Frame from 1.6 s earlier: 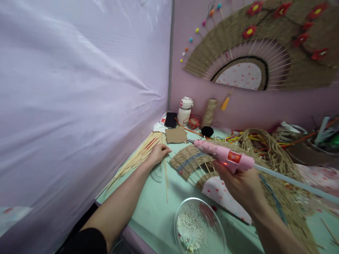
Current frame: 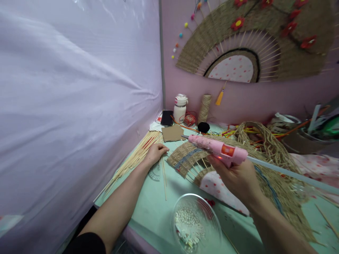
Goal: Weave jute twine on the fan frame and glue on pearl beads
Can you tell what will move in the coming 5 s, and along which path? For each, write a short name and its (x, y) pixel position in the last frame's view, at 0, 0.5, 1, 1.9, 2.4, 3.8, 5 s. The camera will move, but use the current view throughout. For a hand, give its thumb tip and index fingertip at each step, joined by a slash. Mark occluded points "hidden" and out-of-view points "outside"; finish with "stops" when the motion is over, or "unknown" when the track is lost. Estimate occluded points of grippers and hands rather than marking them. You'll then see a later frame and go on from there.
pink hot glue gun: (219, 150) (218, 149) (217, 149) (217, 149) (215, 149) (196, 157) (193, 159)
left hand: (169, 149)/(168, 151) (169, 148)/(168, 152) (170, 148)/(167, 152) (170, 147)/(166, 151) (163, 142)/(163, 142) (165, 146)/(165, 145) (169, 148)/(169, 148)
right hand: (210, 156)/(208, 162) (209, 156)/(207, 160) (209, 155)/(208, 158) (209, 154)/(207, 159) (207, 155)/(203, 153) (192, 162)/(188, 164) (190, 163)/(197, 170)

